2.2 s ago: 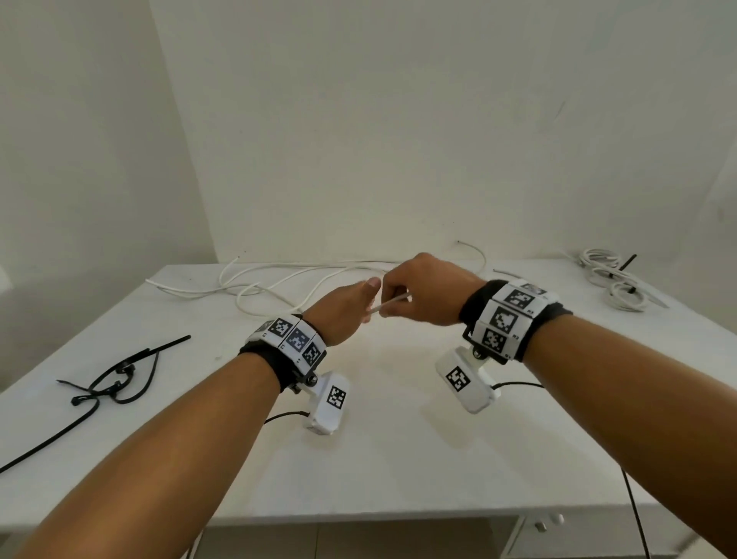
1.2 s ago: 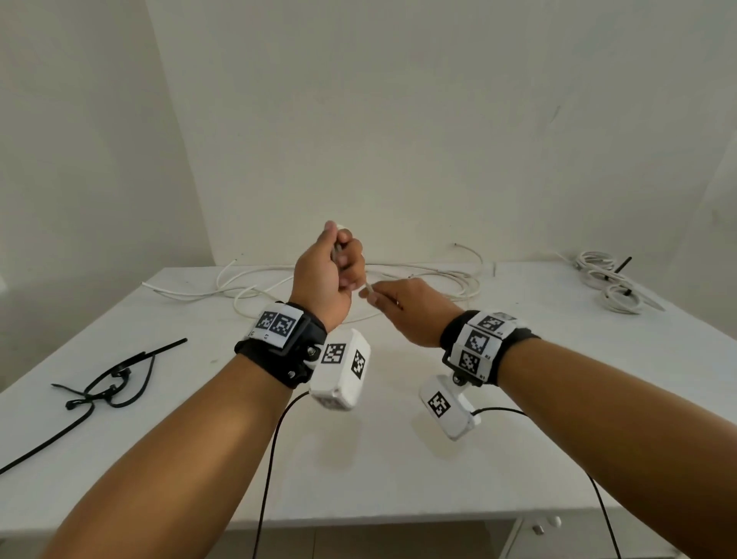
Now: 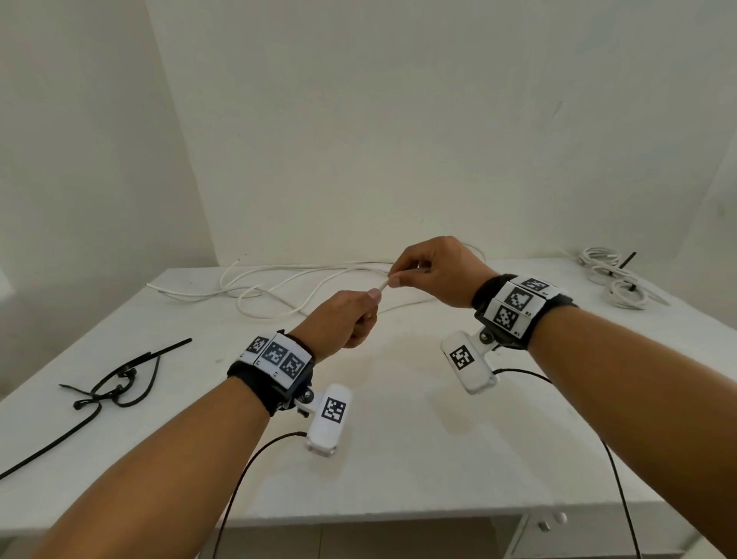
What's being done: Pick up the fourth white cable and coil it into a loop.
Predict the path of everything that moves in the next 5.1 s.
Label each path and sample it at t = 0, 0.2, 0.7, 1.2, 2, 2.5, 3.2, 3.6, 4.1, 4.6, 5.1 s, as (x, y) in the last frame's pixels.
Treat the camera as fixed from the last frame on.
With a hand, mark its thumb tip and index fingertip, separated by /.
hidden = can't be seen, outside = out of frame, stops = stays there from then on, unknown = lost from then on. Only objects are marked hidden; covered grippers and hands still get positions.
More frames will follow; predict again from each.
white cable: (383, 286) (379, 277) (364, 256) (355, 265) (370, 310) (367, 299) (336, 255) (374, 309) (377, 289) (377, 302) (366, 320)
left hand: (379, 291)/(356, 313) (372, 268)/(359, 297) (347, 227)/(352, 241) (350, 234)/(366, 230) (365, 294)/(383, 335) (359, 275)/(392, 310) (354, 260)/(360, 271) (367, 278)/(366, 324) (382, 287)/(365, 313) (364, 257)/(362, 291) (365, 266)/(356, 305)
right hand: (391, 278)/(395, 280) (387, 262)/(389, 274) (379, 273)/(390, 299) (371, 296)/(376, 312) (367, 312)/(373, 308) (380, 274)/(379, 280) (361, 317)/(362, 325) (368, 310)/(368, 316) (383, 278)/(371, 279) (379, 289)/(363, 287) (372, 295)/(364, 305)

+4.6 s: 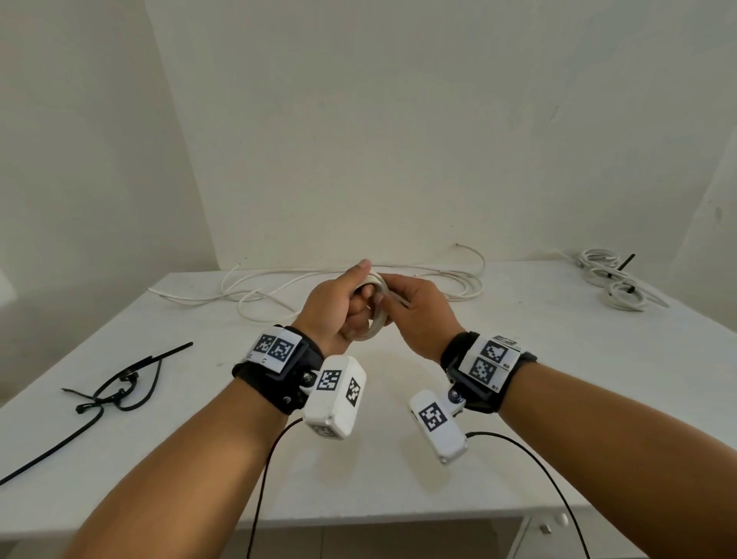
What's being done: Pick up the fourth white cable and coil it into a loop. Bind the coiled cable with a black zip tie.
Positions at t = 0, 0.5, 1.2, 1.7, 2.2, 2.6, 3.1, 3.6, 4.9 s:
white cable: (377, 305) (366, 323) (369, 306) (346, 337) (256, 329) (128, 354) (90, 348) (184, 313) (394, 291)
black zip tie: (160, 356) (160, 356) (160, 356) (160, 356) (160, 356) (160, 356) (155, 359) (220, 295) (410, 272)
left hand: (364, 261)/(362, 295) (364, 269)/(356, 308) (359, 265)/(347, 294) (350, 288)/(353, 327) (249, 284)/(252, 315) (111, 316)/(105, 347) (73, 309)/(63, 340) (169, 278)/(162, 303) (391, 256)/(387, 281)
right hand: (378, 292)/(363, 291) (372, 298)/(364, 309) (371, 292)/(361, 275) (360, 315)/(348, 325) (260, 304)/(253, 307) (189, 331)/(196, 333) (188, 343)/(191, 346) (247, 286)/(251, 290) (425, 275)/(414, 271)

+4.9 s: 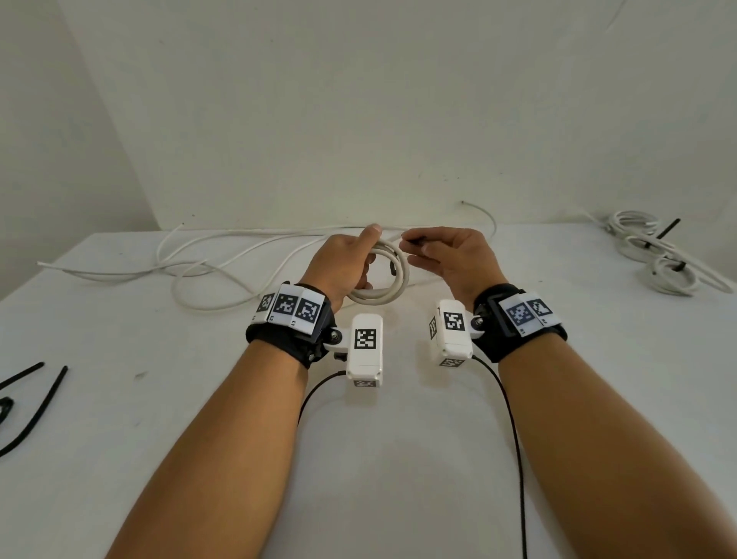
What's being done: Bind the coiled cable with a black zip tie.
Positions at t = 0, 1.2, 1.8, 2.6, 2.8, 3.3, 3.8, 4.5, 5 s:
white cable: (382, 274) (395, 295) (397, 307) (379, 288) (378, 287) (376, 286) (368, 284) (388, 309) (383, 296)
black zip tie: (405, 247) (421, 252) (409, 273) (371, 239) (372, 235) (365, 247) (362, 257) (398, 271) (389, 259)
left hand: (379, 224)/(373, 261) (400, 243)/(384, 277) (402, 261)/(395, 285) (370, 251)/(376, 267) (370, 253)/(375, 264) (366, 250)/(373, 263) (357, 252)/(362, 262) (395, 258)/(403, 275) (373, 246)/(386, 262)
right hand: (425, 250)/(411, 243) (415, 246)/(406, 245) (411, 266)/(407, 267) (377, 279)/(389, 302) (369, 280)/(381, 295) (380, 280)/(387, 289) (385, 262)/(387, 276) (397, 248)/(396, 240) (393, 239)/(390, 232)

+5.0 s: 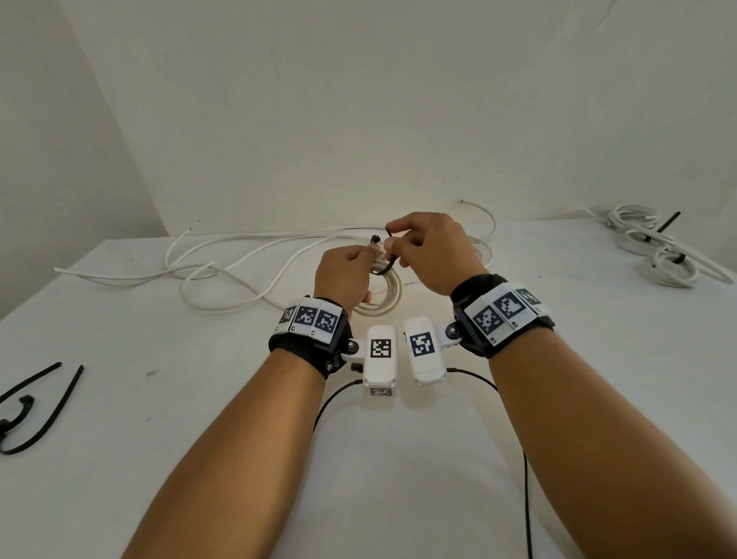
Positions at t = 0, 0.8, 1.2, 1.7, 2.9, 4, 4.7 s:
white cable: (382, 293) (379, 297) (378, 292) (372, 288) (391, 305) (401, 290) (579, 341)
black zip tie: (386, 256) (390, 261) (392, 263) (384, 256) (394, 266) (398, 247) (526, 259)
left hand: (372, 245)/(384, 260) (379, 251)/(389, 267) (381, 250)/(389, 258) (377, 244)/(388, 253) (398, 244)/(398, 276) (398, 245)/(398, 260) (510, 237)/(507, 264)
right hand: (390, 237)/(388, 231) (397, 246)/(391, 254) (398, 248)/(394, 257) (388, 245)/(393, 252) (405, 224)/(410, 227) (411, 232)/(409, 260) (517, 285)/(507, 287)

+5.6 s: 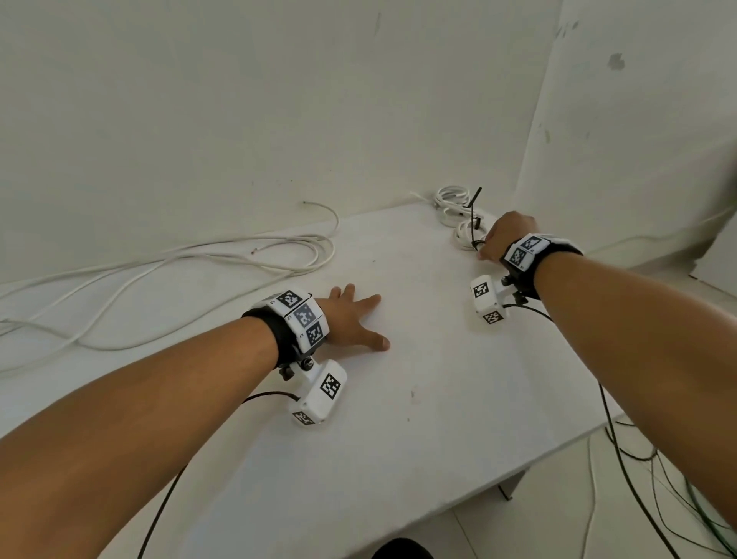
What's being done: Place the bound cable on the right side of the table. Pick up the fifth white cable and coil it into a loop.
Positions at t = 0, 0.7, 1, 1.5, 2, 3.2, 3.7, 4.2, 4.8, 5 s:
white cable: (488, 231) (489, 235) (465, 271) stops
black zip tie: (473, 226) (469, 238) (467, 243) (463, 252) stops
white cable: hidden hidden hidden (223, 301) (177, 293) (190, 180) (161, 237) (84, 242) (41, 276) (62, 308)
left hand: (387, 344)/(375, 292) (387, 343)/(375, 291) (376, 329)/(366, 299) (170, 326)/(185, 310) (150, 302)/(162, 307) (150, 292)/(163, 291) (98, 293)/(106, 326) (39, 274)/(23, 319) (11, 262)/(61, 254) outside/(33, 223)
right hand: (473, 257)/(492, 250) (480, 259)/(494, 258) (458, 250)/(472, 251) (262, 355)/(320, 313) (261, 365)/(325, 296) (168, 229)/(158, 248) (165, 254)/(206, 276) (106, 234)/(111, 232) (105, 293)/(109, 313) (77, 313)/(64, 339)

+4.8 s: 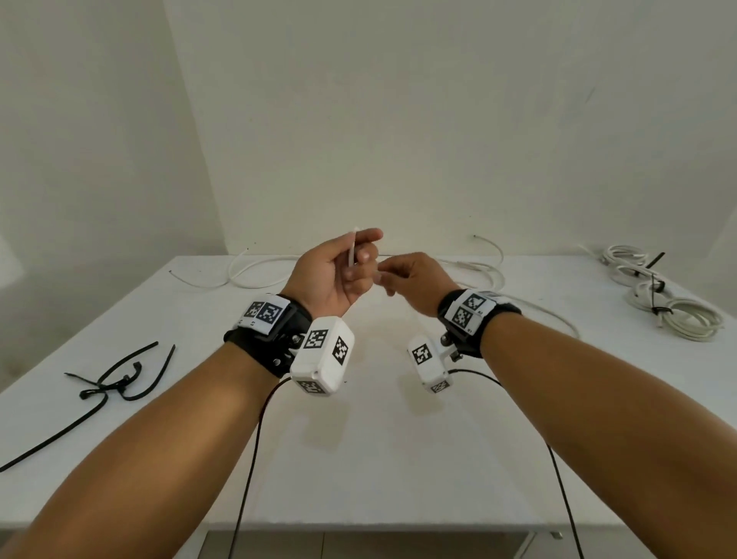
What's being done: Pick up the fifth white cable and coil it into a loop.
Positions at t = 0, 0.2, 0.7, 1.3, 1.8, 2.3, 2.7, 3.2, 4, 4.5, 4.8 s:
white cable: (354, 251) (355, 275) (361, 305) (361, 303) (361, 285) (353, 252) (344, 309) (368, 302) (364, 242) (352, 290) (360, 256)
left hand: (357, 239)/(381, 240) (340, 225)/(363, 218) (352, 261)/(349, 284) (347, 275)/(344, 303) (352, 286)/(339, 311) (348, 239)/(357, 257) (329, 238)/(336, 256) (358, 288)/(348, 321) (342, 233)/(355, 267) (327, 211)/(339, 232) (370, 261)/(361, 280)
right hand: (374, 272)/(378, 285) (359, 280)/(352, 295) (355, 306)/(354, 309) (357, 307)/(351, 313) (363, 281)/(368, 279) (371, 264)/(358, 280) (348, 314)/(349, 321) (361, 305)/(374, 307) (380, 254)/(392, 286) (368, 308)/(358, 303) (369, 306)/(368, 312)

